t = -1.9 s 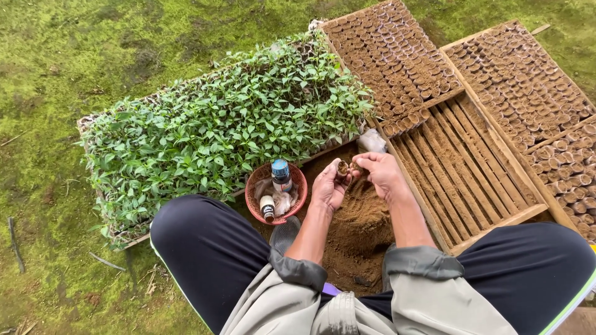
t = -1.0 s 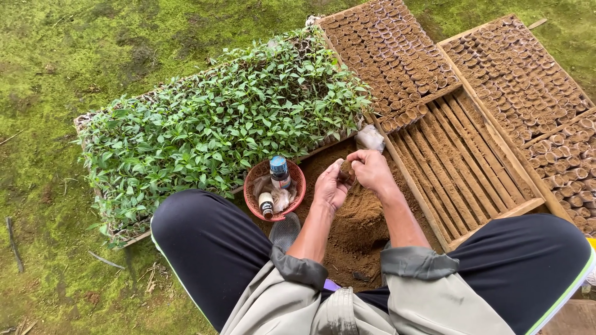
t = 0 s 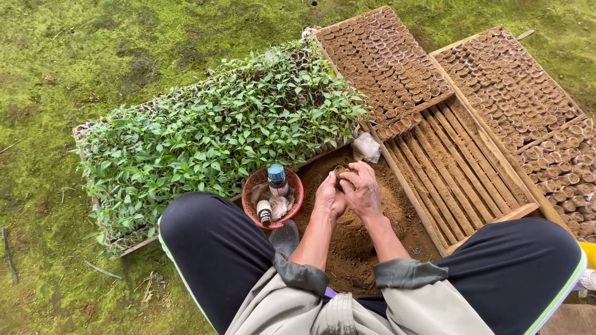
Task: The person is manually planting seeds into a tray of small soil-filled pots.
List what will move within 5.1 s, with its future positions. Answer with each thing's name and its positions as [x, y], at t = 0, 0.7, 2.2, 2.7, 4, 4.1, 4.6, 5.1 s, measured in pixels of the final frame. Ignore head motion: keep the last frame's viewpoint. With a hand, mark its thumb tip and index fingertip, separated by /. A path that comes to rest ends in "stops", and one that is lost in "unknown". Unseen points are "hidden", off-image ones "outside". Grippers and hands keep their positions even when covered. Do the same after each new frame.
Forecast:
small soil-filled plastic pot: [341, 174] [343, 174] [339, 175] [340, 176] [349, 178] stops
left hand: [331, 172]/[336, 168] [336, 172]/[340, 169] [329, 168]/[335, 167] [327, 168]/[335, 165] [342, 168]/[347, 164] [344, 168]/[350, 164] [337, 168]/[347, 163] [346, 169]/[351, 164]
right hand: [342, 180]/[340, 174] [341, 180]/[345, 164] [338, 218]/[347, 208] [355, 188]/[354, 184] [350, 165]/[356, 165] stops

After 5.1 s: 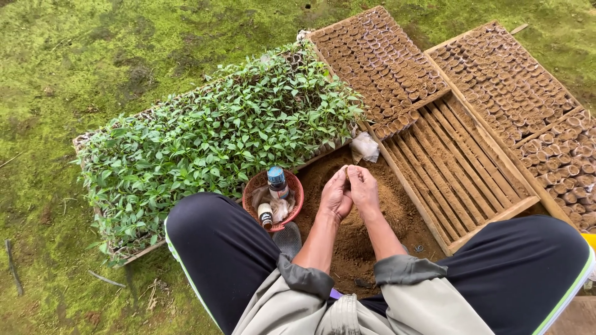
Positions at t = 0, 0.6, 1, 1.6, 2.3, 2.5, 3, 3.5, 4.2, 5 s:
small soil-filled plastic pot: [347, 180] [346, 181] [341, 172] [339, 174] [339, 174] [337, 177] [347, 177] [357, 167] [416, 116] [413, 107]
left hand: [341, 170]/[346, 165] [342, 172]/[347, 166] [332, 166]/[339, 162] [323, 165]/[339, 160] [324, 166]/[340, 163] [326, 165]/[340, 163] [336, 165]/[341, 163] [356, 171]/[354, 166] [370, 169]/[368, 166] [365, 165]/[363, 160]
right hand: [346, 169]/[350, 168] [343, 168]/[346, 168] [346, 171]/[349, 171] [346, 172]/[346, 172] [342, 175]/[342, 169] [341, 178]/[340, 172] [346, 179]/[343, 172] [364, 164]/[365, 160] [420, 114]/[424, 112] [415, 103]/[416, 103]

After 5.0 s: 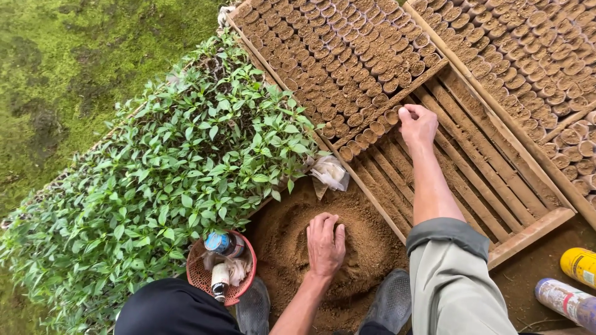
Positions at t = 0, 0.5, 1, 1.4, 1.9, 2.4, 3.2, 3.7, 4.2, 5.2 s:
small clear plastic seedling sleeve: hidden hidden [342, 198] [320, 241] [310, 259] [307, 259] [314, 257] [307, 252] [310, 244] [314, 250]
left hand: [341, 224]/[337, 216] [322, 234]/[324, 230] [312, 260]/[309, 251] [296, 245]/[308, 247] [317, 252]/[311, 253] [306, 252]/[304, 254] [312, 266]/[312, 258] [302, 257]/[304, 255] [304, 257]/[307, 256] [304, 241]/[306, 243]
right hand: [403, 111]/[404, 107] [355, 176]/[358, 171] [347, 204]/[346, 203] [327, 245]/[327, 244] [306, 274]/[313, 275] [313, 268]/[315, 257] [317, 255]/[324, 238] [314, 254]/[320, 238] [309, 242]/[317, 231] [317, 255]/[317, 247]

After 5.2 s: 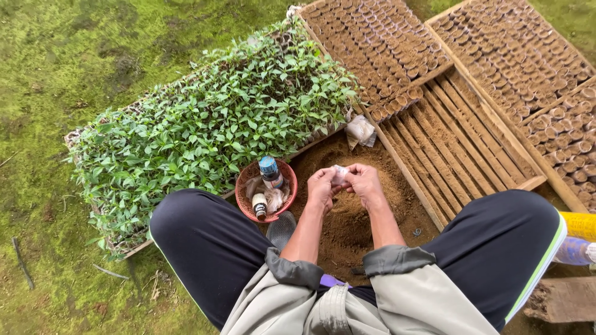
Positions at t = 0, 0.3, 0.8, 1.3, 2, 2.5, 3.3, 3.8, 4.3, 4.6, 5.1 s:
small clear plastic seedling sleeve: [340, 174] [340, 176] [342, 174] [338, 171] [325, 174] [322, 173] [326, 173] [328, 174] stops
left hand: [332, 167]/[333, 170] [332, 168]/[333, 170] [328, 178]/[327, 178] [337, 178]/[333, 177] [322, 177]/[323, 180] [320, 177]/[321, 179] [327, 176]/[327, 180] [329, 176]/[330, 180] [332, 176]/[333, 178] [333, 174]/[334, 175] [328, 172]/[330, 169]
right hand: [343, 176]/[343, 171] [343, 174]/[345, 171] [347, 174]/[347, 172] [346, 175]/[344, 173] [336, 180]/[342, 177] [335, 195]/[331, 195] [336, 172]/[334, 168] [338, 174]/[333, 168] [339, 175]/[341, 180] [337, 178]/[338, 181] [332, 178]/[334, 180]

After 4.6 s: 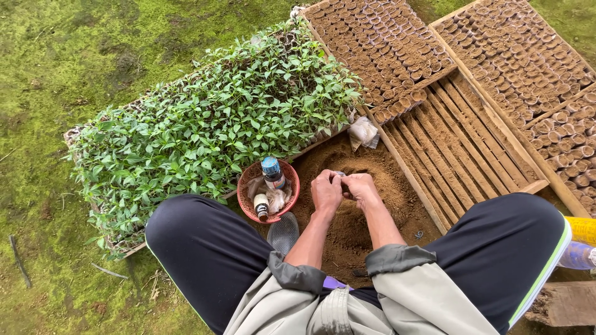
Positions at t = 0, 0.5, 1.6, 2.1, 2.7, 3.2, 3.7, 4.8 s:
left hand: [339, 178]/[340, 178] [333, 175]/[336, 172] [331, 171]/[330, 169] [332, 173]/[331, 170] [335, 172]/[333, 170] [336, 173]/[335, 171] stops
right hand: [342, 181]/[343, 184] [338, 182]/[340, 183] [354, 172]/[351, 170] [355, 175]/[349, 173] [355, 176]/[350, 172] [349, 185]/[348, 182] [352, 180]/[350, 178] [345, 199]/[353, 187]

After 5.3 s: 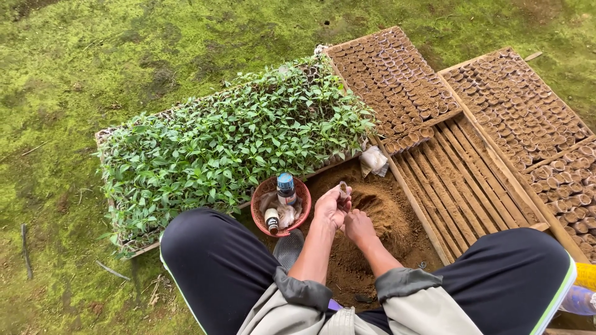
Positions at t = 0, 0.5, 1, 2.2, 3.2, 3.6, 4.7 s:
right hand: [343, 226]/[351, 220] [348, 226]/[350, 226] [357, 216]/[352, 212] [365, 188]/[358, 183] [364, 191]/[357, 187] [358, 199]/[355, 197] [344, 229]/[349, 216]

